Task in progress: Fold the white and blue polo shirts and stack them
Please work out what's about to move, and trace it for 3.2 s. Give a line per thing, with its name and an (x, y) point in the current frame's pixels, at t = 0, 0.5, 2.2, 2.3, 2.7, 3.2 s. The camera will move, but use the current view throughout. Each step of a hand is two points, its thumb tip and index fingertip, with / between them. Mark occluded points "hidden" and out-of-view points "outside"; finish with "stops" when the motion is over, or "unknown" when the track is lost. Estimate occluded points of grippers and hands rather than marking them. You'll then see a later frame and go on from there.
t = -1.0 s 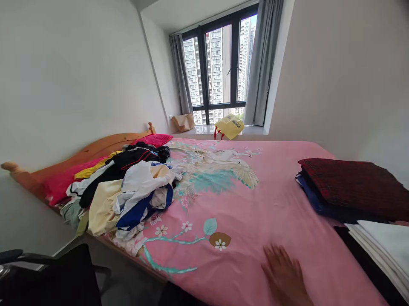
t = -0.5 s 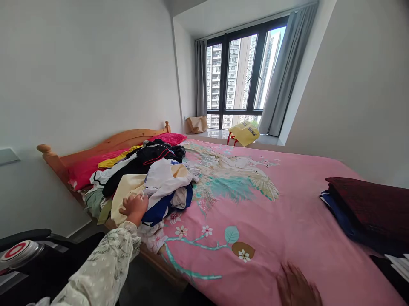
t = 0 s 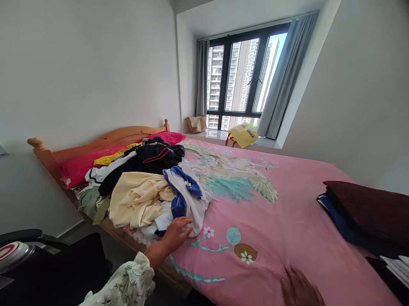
white and blue polo shirt: (187, 199) (189, 197) hidden (182, 216) (207, 232) hidden
left hand: (192, 228)/(192, 221) (199, 188)/(200, 181) unknown

